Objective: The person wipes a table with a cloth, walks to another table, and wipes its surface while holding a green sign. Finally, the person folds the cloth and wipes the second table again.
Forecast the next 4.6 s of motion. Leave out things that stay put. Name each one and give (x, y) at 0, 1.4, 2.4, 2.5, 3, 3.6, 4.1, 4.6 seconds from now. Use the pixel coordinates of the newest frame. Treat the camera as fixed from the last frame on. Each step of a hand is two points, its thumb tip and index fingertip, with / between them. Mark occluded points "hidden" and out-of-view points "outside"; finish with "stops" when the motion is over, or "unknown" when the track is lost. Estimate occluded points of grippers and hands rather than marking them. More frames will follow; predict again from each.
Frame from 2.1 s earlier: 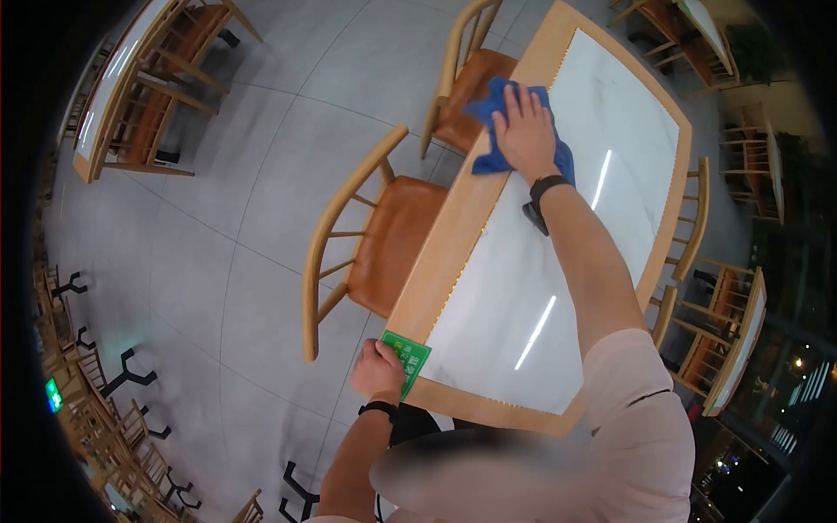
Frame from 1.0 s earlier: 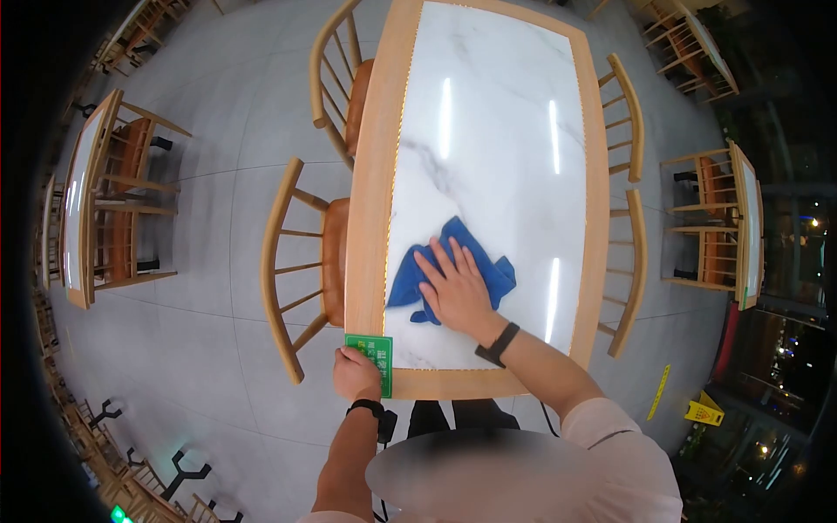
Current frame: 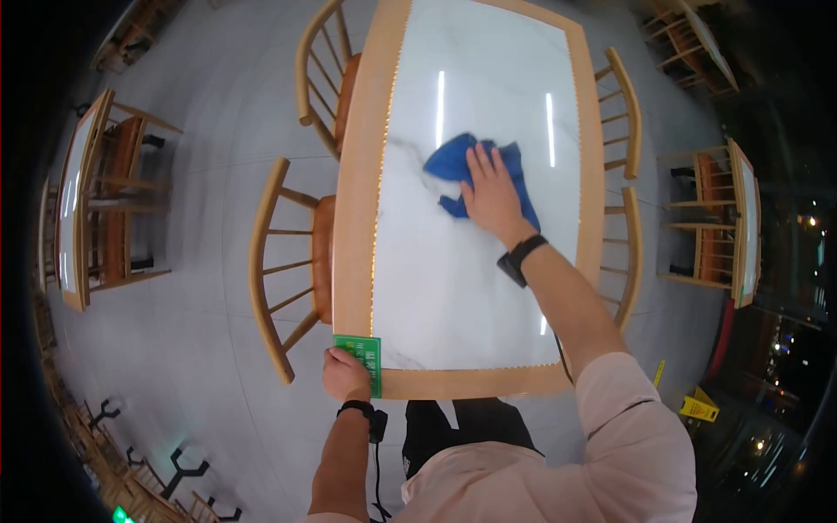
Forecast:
blue cleaning cloth: (483, 179) (556, 135) (557, 354) (563, 326) (575, 171) (578, 217) (535, 376) (522, 325)
right hand: (463, 183)/(471, 150) (546, 120)/(558, 106) (549, 360)/(563, 336) (557, 326)/(570, 302) (573, 158)/(583, 142) (573, 221)/(583, 197) (527, 389)/(538, 363) (508, 320)/(515, 292)

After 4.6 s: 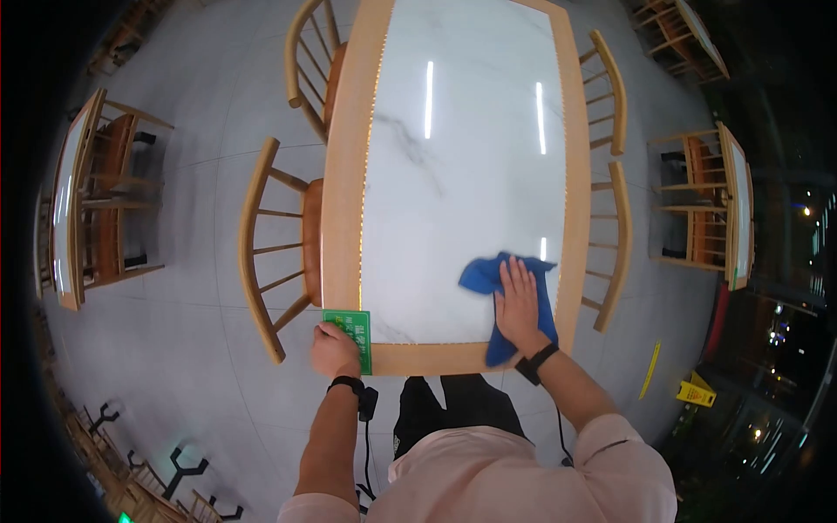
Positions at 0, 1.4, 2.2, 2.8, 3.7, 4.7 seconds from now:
blue cleaning cloth: (511, 297) (440, 341) (381, 134) (352, 294) (369, 222) (415, 304)
left hand: (322, 321)/(327, 329) (321, 319)/(329, 329) (324, 323)/(331, 330) (304, 329)/(304, 322) (316, 314)/(327, 322) (318, 314)/(326, 320)
right hand: (498, 293)/(503, 263) (422, 370)/(405, 345) (347, 124)/(347, 98) (336, 324)/(322, 297) (339, 244)/(325, 217) (398, 328)/(389, 299)

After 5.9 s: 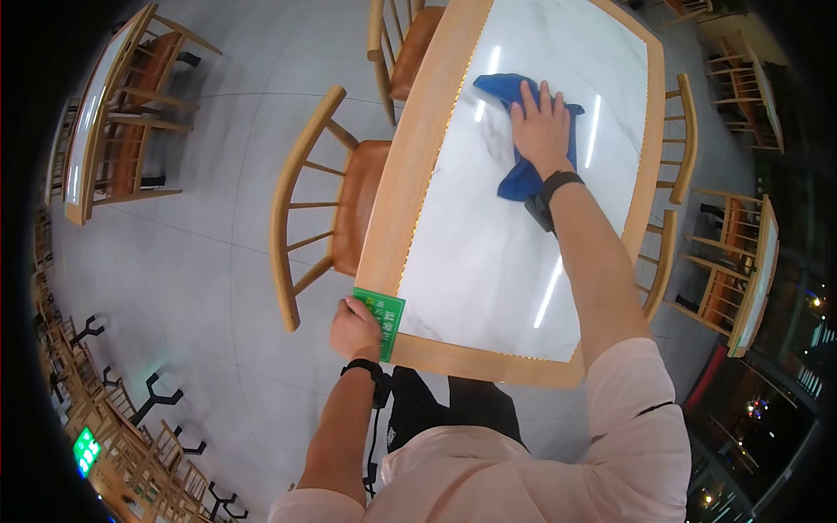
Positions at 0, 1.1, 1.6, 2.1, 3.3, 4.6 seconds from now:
blue cleaning cloth: (531, 131) (520, 343) (573, 184) (581, 216) (601, 237) (560, 370)
right hand: (514, 109)/(525, 85) (506, 350)/(520, 325) (569, 168)/(583, 146) (569, 210)/(586, 187) (604, 217)/(621, 201) (551, 379)/(570, 361)

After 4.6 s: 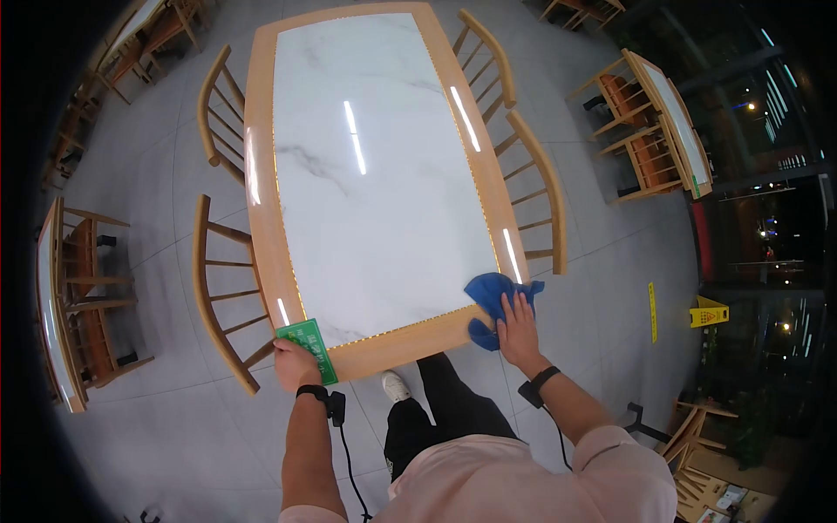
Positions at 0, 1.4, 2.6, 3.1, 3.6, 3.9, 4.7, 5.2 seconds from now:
blue cleaning cloth: (501, 305) (284, 156) (352, 254) (398, 116) (473, 175) (497, 270) (426, 127) (293, 138)
right hand: (499, 318)/(505, 291) (266, 172)/(257, 154) (336, 263)/(321, 237) (385, 106)/(393, 88) (469, 165)/(479, 147) (492, 265)/(501, 241) (414, 119)/(423, 102) (276, 146)/(271, 128)

